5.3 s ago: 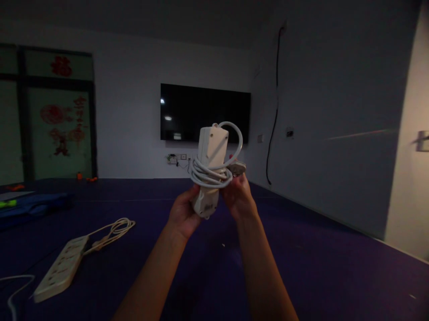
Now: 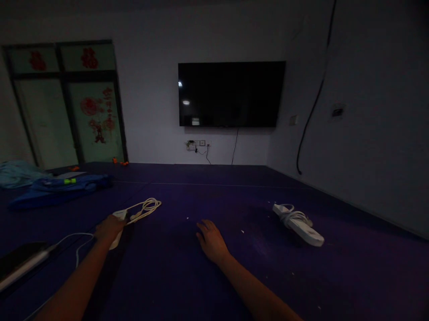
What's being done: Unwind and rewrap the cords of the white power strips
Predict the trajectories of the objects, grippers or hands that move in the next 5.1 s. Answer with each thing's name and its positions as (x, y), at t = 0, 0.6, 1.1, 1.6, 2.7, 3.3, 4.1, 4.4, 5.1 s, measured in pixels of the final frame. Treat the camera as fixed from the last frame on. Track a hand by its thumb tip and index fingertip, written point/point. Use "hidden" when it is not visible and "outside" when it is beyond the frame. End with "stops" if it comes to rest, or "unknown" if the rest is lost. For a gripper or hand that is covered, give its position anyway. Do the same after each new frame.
white power strip with loose cream cord: (116, 229) (178, 220) (181, 217) (166, 224) (171, 235) stops
left hand: (129, 219)/(118, 221) (181, 208)/(178, 202) (184, 225)/(181, 213) (174, 227)/(177, 215) (231, 283)/(222, 254) (227, 295)/(222, 257) (222, 266)/(220, 264) stops
right hand: (199, 234)/(196, 224) (207, 223)/(210, 211) (219, 219)/(217, 216) (228, 216)/(224, 216) (238, 233)/(235, 221) (229, 247)/(235, 220) (231, 240)/(226, 229) (229, 241)/(225, 236) (223, 253)/(221, 252)

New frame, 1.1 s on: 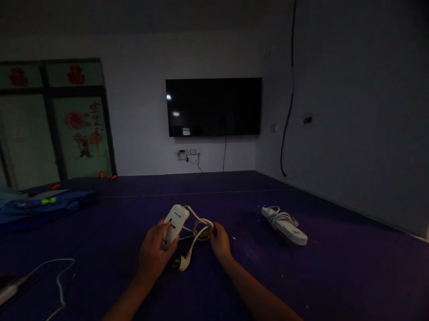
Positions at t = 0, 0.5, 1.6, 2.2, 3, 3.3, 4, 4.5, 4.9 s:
white power strip with loose cream cord: (171, 229) (156, 239) (160, 250) stops
left hand: (173, 238)/(170, 225) (164, 241)/(168, 228) (222, 294)/(213, 264) (219, 308)/(213, 267) (212, 276)/(211, 276) (210, 274)/(211, 276) (210, 276)/(210, 274) (218, 313)/(203, 255) outside/(203, 248)
right hand: (210, 228)/(208, 225) (218, 224)/(215, 224) (228, 241)/(226, 228) (220, 256)/(225, 228) (221, 249)/(216, 238) (220, 250)/(216, 245) (214, 263)/(213, 262) (221, 251)/(219, 249) (220, 252)/(218, 249)

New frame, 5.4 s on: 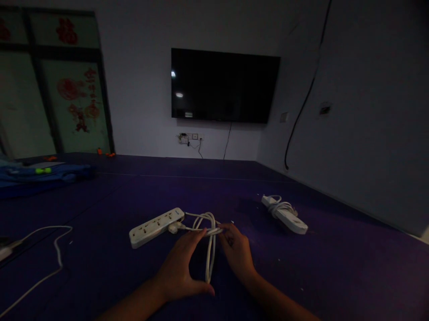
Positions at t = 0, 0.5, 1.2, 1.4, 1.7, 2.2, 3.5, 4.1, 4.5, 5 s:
left hand: (214, 301)/(206, 231) (211, 284)/(204, 232) (211, 282)/(203, 231) (209, 273)/(203, 232) (204, 264)/(203, 235) (195, 250)/(196, 243) (200, 248)/(188, 248) (200, 249)/(193, 246) (199, 246)/(195, 232) (191, 243)/(192, 235)
right hand: (219, 234)/(217, 231) (219, 235)/(215, 231) (217, 238)/(213, 233) (218, 239)/(213, 232) (217, 240)/(213, 227) (210, 244)/(211, 229) (204, 256)/(214, 269) (207, 245)/(205, 235) (227, 223)/(225, 217) (234, 219)/(234, 217)

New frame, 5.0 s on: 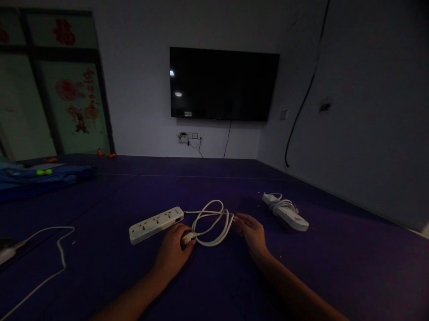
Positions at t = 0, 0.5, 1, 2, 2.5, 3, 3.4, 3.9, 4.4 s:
left hand: (192, 241)/(194, 234) (206, 260)/(205, 242) (203, 258)/(207, 243) (202, 256)/(205, 249) stops
right hand: (235, 217)/(235, 215) (227, 223)/(229, 210) (232, 220)/(230, 213) (249, 214)/(241, 211) (273, 218)/(268, 212) (268, 220)/(263, 210) (247, 212)/(242, 209) (219, 233)/(219, 220) (220, 235)/(228, 218)

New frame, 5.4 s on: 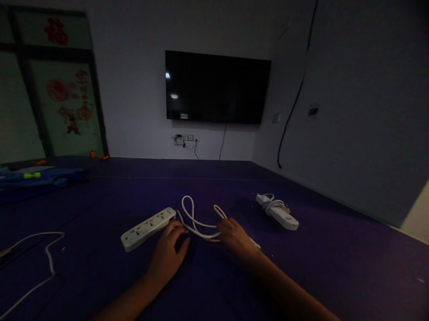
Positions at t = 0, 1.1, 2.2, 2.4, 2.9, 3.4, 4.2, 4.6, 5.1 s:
left hand: (187, 239)/(190, 238) (189, 240)/(180, 252) (175, 226)/(178, 239) (168, 224)/(175, 238) (161, 226)/(169, 236) (163, 225)/(169, 237) (204, 263)/(203, 266) (211, 278)/(204, 277) (212, 283)/(203, 280)
right hand: (218, 238)/(220, 242) (225, 229)/(225, 235) (227, 224)/(225, 224) (237, 217)/(236, 219) (262, 216)/(264, 220) (268, 224)/(264, 227) (232, 221)/(229, 226) (233, 230)/(229, 220) (225, 219)/(223, 220)

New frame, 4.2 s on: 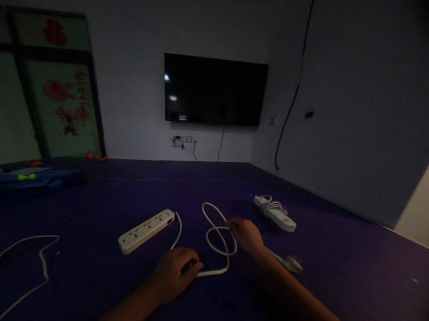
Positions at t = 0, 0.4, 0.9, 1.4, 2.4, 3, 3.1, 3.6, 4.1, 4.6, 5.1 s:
left hand: (202, 266)/(201, 269) (208, 282)/(202, 280) (209, 287)/(201, 284) (209, 288)/(200, 285) unknown
right hand: (229, 223)/(227, 228) (231, 232)/(227, 222) (223, 221)/(221, 222) (209, 241)/(204, 230) (247, 221)/(238, 212) (258, 214)/(251, 204) (255, 215)/(247, 205) (225, 227)/(220, 218) (197, 265)/(196, 254) (208, 250)/(201, 244) (219, 237)/(218, 214)

